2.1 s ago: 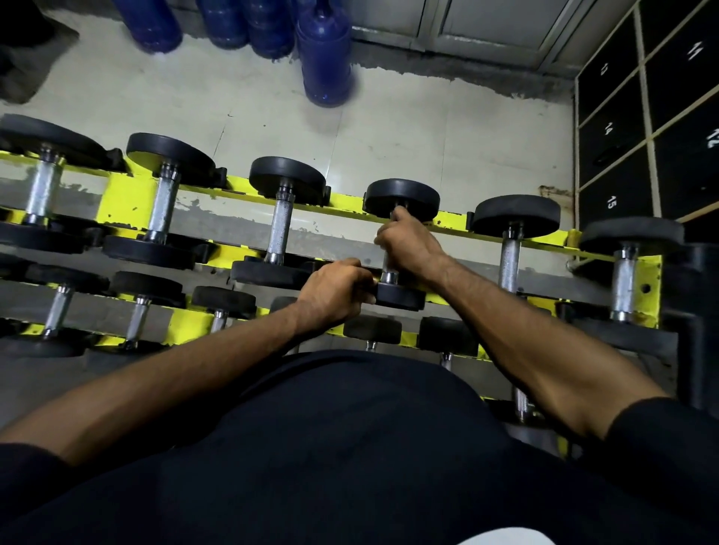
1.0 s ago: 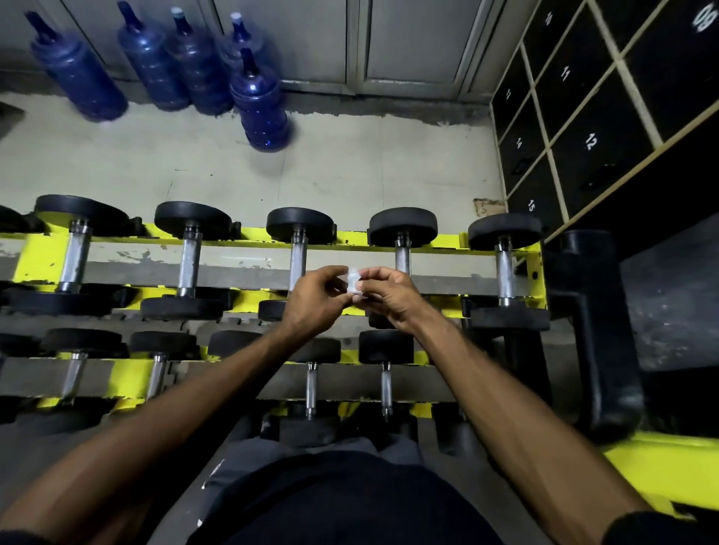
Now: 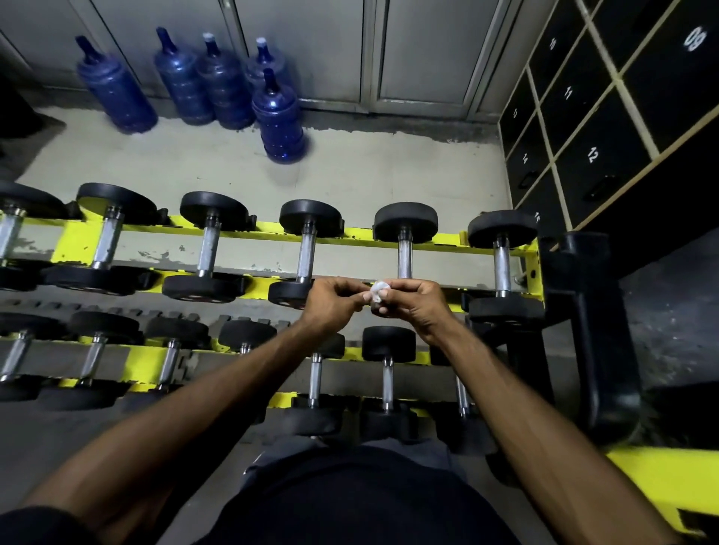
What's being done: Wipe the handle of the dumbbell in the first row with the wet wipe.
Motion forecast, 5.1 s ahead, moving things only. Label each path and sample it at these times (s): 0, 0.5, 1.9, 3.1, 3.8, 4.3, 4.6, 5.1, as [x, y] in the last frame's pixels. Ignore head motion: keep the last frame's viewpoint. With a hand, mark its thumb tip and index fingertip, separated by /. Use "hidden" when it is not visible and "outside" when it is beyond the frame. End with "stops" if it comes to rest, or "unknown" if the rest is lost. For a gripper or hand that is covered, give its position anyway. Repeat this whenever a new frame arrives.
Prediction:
crumpled white wet wipe: [379, 293] [421, 283] [415, 286] [414, 282] [397, 269] [391, 286] [394, 279] [410, 266]
left hand: [367, 296]/[368, 291] [409, 313]/[408, 295] [398, 309]/[403, 300] [399, 307]/[398, 306] [398, 310]/[398, 307] [394, 311]/[401, 301] [395, 310]/[401, 301] [405, 300]/[394, 308]
right hand: [380, 294]/[380, 287] [418, 285]/[421, 282] [418, 293]/[415, 286] [417, 291]/[415, 281] [398, 271]/[395, 268] [397, 284]/[388, 283] [397, 278]/[395, 274] [410, 272]/[408, 265]

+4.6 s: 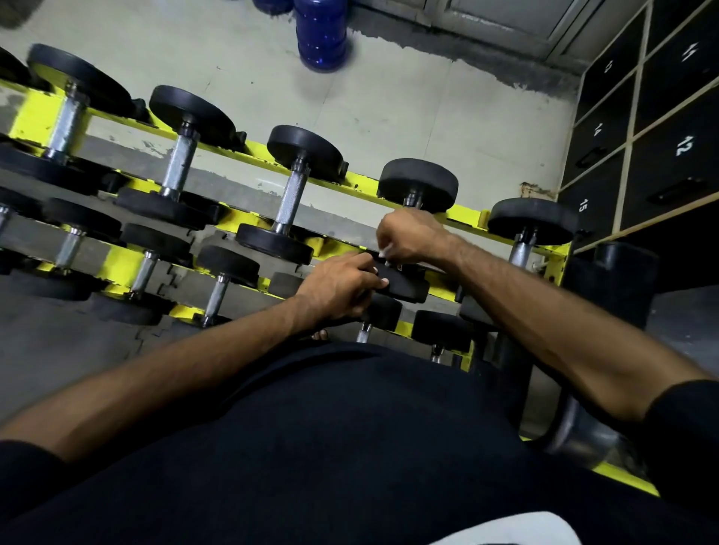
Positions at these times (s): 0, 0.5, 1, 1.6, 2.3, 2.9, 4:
crumpled white wet wipe: [384, 252] [407, 240] [414, 242] [413, 251] [411, 246] [408, 242] [422, 215]
left hand: [371, 291]/[381, 282] [384, 284]/[370, 288] [384, 284]/[374, 287] [383, 283]/[375, 286] [384, 282]/[377, 285] [380, 286]/[377, 284] [382, 280]/[372, 284]
right hand: [388, 251]/[386, 245] [404, 248]/[404, 239] [413, 255]/[418, 241] [411, 253]/[414, 247] [391, 240]/[382, 237] [409, 247]/[414, 242] [415, 217]/[422, 209]

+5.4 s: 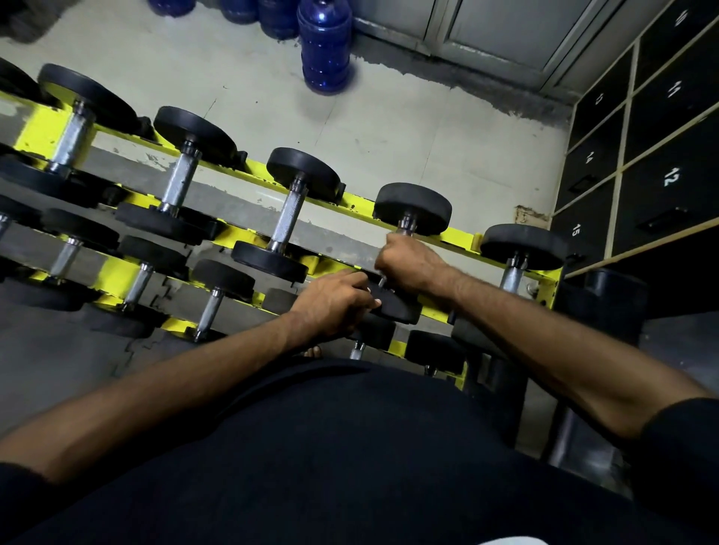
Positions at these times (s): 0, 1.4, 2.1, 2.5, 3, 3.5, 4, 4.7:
crumpled white wet wipe: hidden [388, 269] hidden hidden [406, 270] [401, 287] [380, 271] [391, 281]
right hand: [394, 267]/[392, 270] [392, 274]/[391, 266] [387, 257]/[385, 258] [379, 274]/[374, 269] [406, 278]/[400, 268] [405, 290]/[399, 289] [389, 272]/[386, 268] [386, 284]/[381, 284]

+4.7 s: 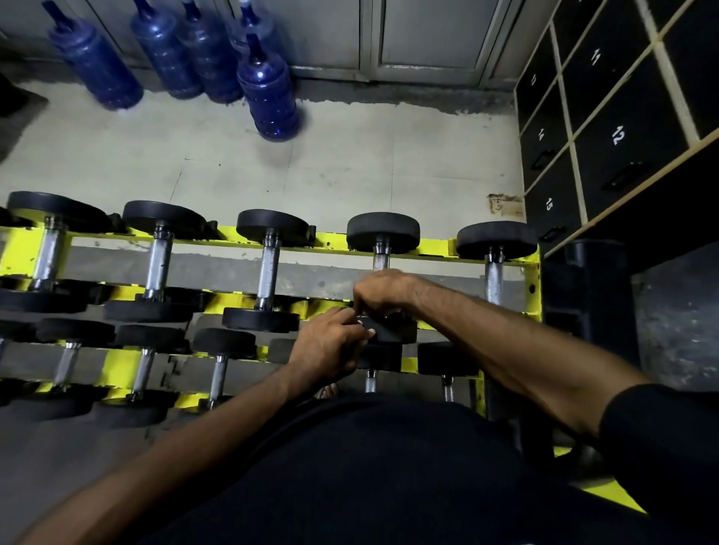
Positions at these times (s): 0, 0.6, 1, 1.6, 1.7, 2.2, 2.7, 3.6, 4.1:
crumpled white wet wipe: [381, 306] [391, 311] [392, 304] [396, 276] [396, 272] [379, 254] [383, 266] [391, 287] [383, 303]
right hand: [376, 312]/[372, 312] [396, 317]/[388, 317] [403, 310]/[385, 305] [391, 272]/[388, 260] [392, 268]/[390, 259] [380, 258]/[379, 254] [367, 275]/[363, 274] [389, 287]/[387, 282] [388, 311]/[389, 305]

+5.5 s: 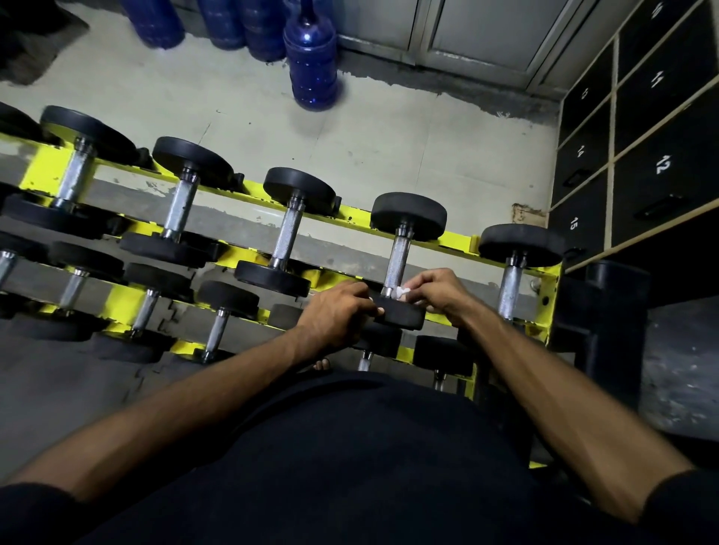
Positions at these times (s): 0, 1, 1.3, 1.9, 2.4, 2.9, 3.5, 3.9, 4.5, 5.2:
crumpled white wet wipe: [402, 293] [387, 228] [390, 235] [413, 251] [426, 255] [447, 310] [454, 352] [539, 333] [496, 322] [511, 324]
left hand: [371, 318]/[378, 309] [376, 317]/[376, 312] [376, 318]/[374, 313] [378, 315]/[376, 312] [403, 295]/[400, 278] [447, 306]/[444, 301] [448, 355]/[454, 343] [495, 359]/[497, 341] [512, 362]/[514, 345] [509, 360]/[511, 349]
right hand: [406, 300]/[405, 293] [397, 240]/[388, 238] [400, 238]/[399, 238] [408, 241]/[407, 235] [430, 256]/[433, 251] [446, 307]/[450, 300] [452, 360]/[455, 342] [533, 334]/[543, 330] [503, 322]/[494, 318] [524, 325]/[526, 331]

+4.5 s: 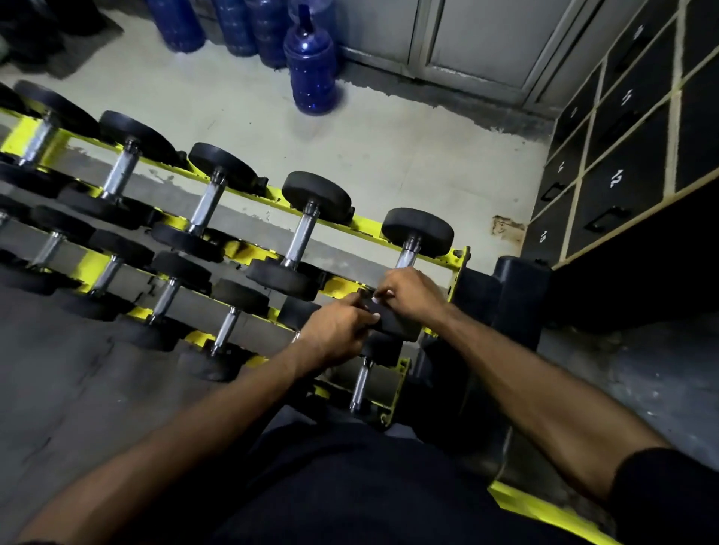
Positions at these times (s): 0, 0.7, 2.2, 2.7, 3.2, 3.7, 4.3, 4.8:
crumpled white wet wipe: [376, 298] [397, 303] [402, 271] [402, 271] [403, 271] [403, 272] [406, 298] [416, 274]
right hand: [383, 298]/[376, 294] [408, 305]/[410, 311] [404, 275]/[402, 269] [388, 289]/[388, 293] [382, 297]/[382, 290] [403, 269]/[407, 273] [403, 298]/[409, 296] [417, 282]/[416, 271]

